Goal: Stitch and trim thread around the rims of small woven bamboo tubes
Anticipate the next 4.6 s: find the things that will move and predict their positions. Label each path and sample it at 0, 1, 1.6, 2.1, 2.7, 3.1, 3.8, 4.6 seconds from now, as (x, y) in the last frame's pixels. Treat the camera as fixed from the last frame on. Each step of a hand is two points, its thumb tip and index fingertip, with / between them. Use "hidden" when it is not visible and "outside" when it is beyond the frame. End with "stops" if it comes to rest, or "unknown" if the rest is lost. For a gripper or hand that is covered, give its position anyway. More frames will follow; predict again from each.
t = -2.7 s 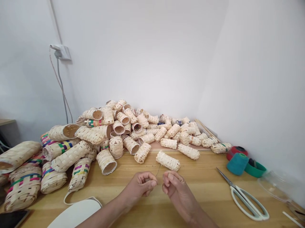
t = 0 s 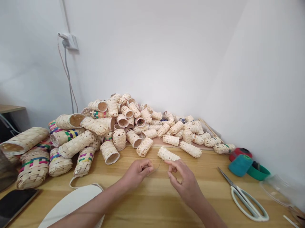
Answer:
white binding strip: (73, 183) (73, 183) (73, 183) (73, 183) (73, 183) (73, 183) (73, 183) (82, 185)
flat roll of white tape: (72, 208) (72, 208) (72, 208) (72, 208) (72, 208) (72, 208) (72, 208) outside
needle with thin thread: (158, 167) (178, 170) (185, 173) (188, 182) (185, 186) (191, 184) stops
white-handled scissors: (243, 196) (243, 196) (243, 196) (243, 196) (238, 193) (266, 210) stops
left hand: (155, 168)/(150, 174) (160, 179)/(160, 187) (158, 177)/(156, 183) (158, 205)/(150, 210) (165, 213)/(162, 219) (159, 182)/(162, 180) (151, 166)/(156, 164) outside
right hand: (171, 172)/(165, 164) (207, 157)/(204, 151) (246, 165)/(243, 159) (237, 161)/(233, 154) (239, 189)/(233, 183) (227, 185)/(218, 175) (216, 194)/(210, 178) (92, 184)/(93, 188)

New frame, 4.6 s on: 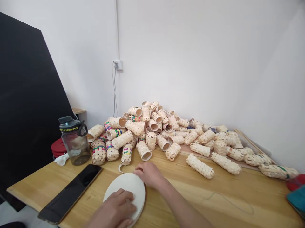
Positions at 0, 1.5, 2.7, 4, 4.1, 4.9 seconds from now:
small woven bamboo tube: (200, 167) (200, 167) (200, 167) (194, 168) (193, 169) (192, 181)
white binding strip: (129, 171) (182, 203) (177, 178) (177, 162) (179, 162) (187, 170)
flat roll of white tape: (125, 196) (126, 186) stops
left hand: (134, 221)/(135, 220) (188, 188)/(187, 198) (182, 160)/(185, 162) (188, 164)/(184, 158) (189, 166)/(186, 161) (193, 173)/(191, 177)
right hand: (135, 172)/(135, 176) (177, 200)/(175, 202) (192, 174)/(188, 172) (191, 177)/(197, 158) (189, 178)/(196, 159) (198, 175)/(192, 172)

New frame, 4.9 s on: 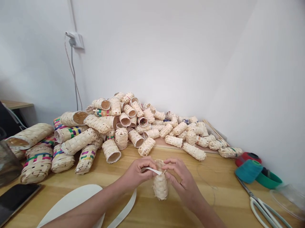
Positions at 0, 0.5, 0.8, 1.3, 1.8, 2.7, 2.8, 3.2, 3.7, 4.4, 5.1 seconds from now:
small woven bamboo tube: (160, 181) (161, 183) (161, 183) (162, 185) (161, 182) (161, 179) (162, 179) (161, 180) (161, 182) (168, 175) (177, 184)
white binding strip: (153, 170) (154, 173) (155, 174) (155, 174) (153, 166) (158, 183) (159, 184) (158, 180) (125, 217) (160, 175) (163, 173)
left hand: (160, 172)/(159, 177) (160, 174)/(158, 178) (160, 175)/(157, 179) (157, 176)/(157, 180) (160, 168)/(161, 170) (162, 174)/(155, 180) (163, 176)/(158, 181) (163, 175)/(163, 179) (163, 176)/(160, 180) (165, 180)/(162, 168) (158, 185)/(159, 180)
right hand: (167, 172)/(162, 170) (166, 175)/(164, 179) (167, 175)/(165, 179) (167, 177)/(165, 179) (168, 173)/(169, 177) (167, 170)/(168, 173) (168, 170)/(169, 174) (168, 171)/(168, 177) (167, 175)/(164, 179) (173, 169)/(175, 173) (187, 166)/(187, 168)

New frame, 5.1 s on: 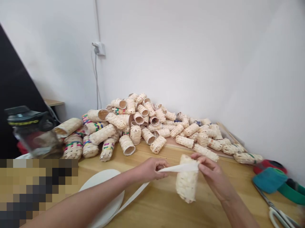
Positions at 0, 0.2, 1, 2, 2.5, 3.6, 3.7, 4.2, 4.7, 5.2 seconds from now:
small woven bamboo tube: (187, 179) (194, 176) (214, 166) (188, 183) (187, 184) (176, 179) stops
white binding strip: (174, 168) (188, 159) (176, 204) (178, 171) (175, 165) (170, 187) (171, 189) (175, 178) (170, 172) (166, 170)
flat roll of white tape: (101, 196) (108, 199) (100, 201) (105, 179) stops
left hand: (168, 178)/(169, 175) (145, 171)/(148, 172) (118, 175)/(119, 173) (176, 172)/(170, 175) (168, 161)/(165, 165) (176, 190)/(171, 183) (174, 185)/(170, 185) (174, 171)/(171, 177) (175, 175)/(171, 172) (173, 167)/(167, 170)

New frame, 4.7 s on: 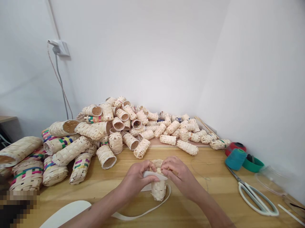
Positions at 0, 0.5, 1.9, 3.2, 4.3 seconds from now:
small woven bamboo tube: (159, 182) (158, 181) (159, 180) (157, 196) (159, 181)
white binding strip: (153, 176) (149, 175) (155, 172) (154, 189) (159, 174)
left hand: (159, 178)/(155, 175) (156, 170)/(151, 174) (151, 165)/(148, 169) (152, 172)/(150, 174) (156, 181)/(161, 157)
right hand: (162, 170)/(162, 176) (163, 170)/(159, 172) (168, 168)/(167, 175) (168, 181)/(166, 188) (170, 170)/(166, 174)

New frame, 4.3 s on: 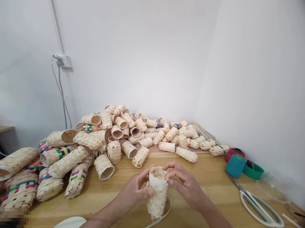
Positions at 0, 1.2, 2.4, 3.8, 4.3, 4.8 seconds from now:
small woven bamboo tube: (157, 192) (148, 192) (147, 188) (146, 182) (148, 186) (150, 185)
white binding strip: (157, 184) (162, 177) (164, 179) (158, 182) stops
left hand: (154, 191)/(160, 166) (155, 191)/(156, 169) (154, 188)/(153, 167) (151, 181)/(150, 164) (156, 186)/(153, 166) (157, 185)/(153, 164)
right hand: (169, 179)/(165, 183) (163, 175)/(163, 180) (163, 177)/(158, 176) (158, 182)/(158, 188) (156, 182)/(156, 189) (159, 182)/(159, 188)

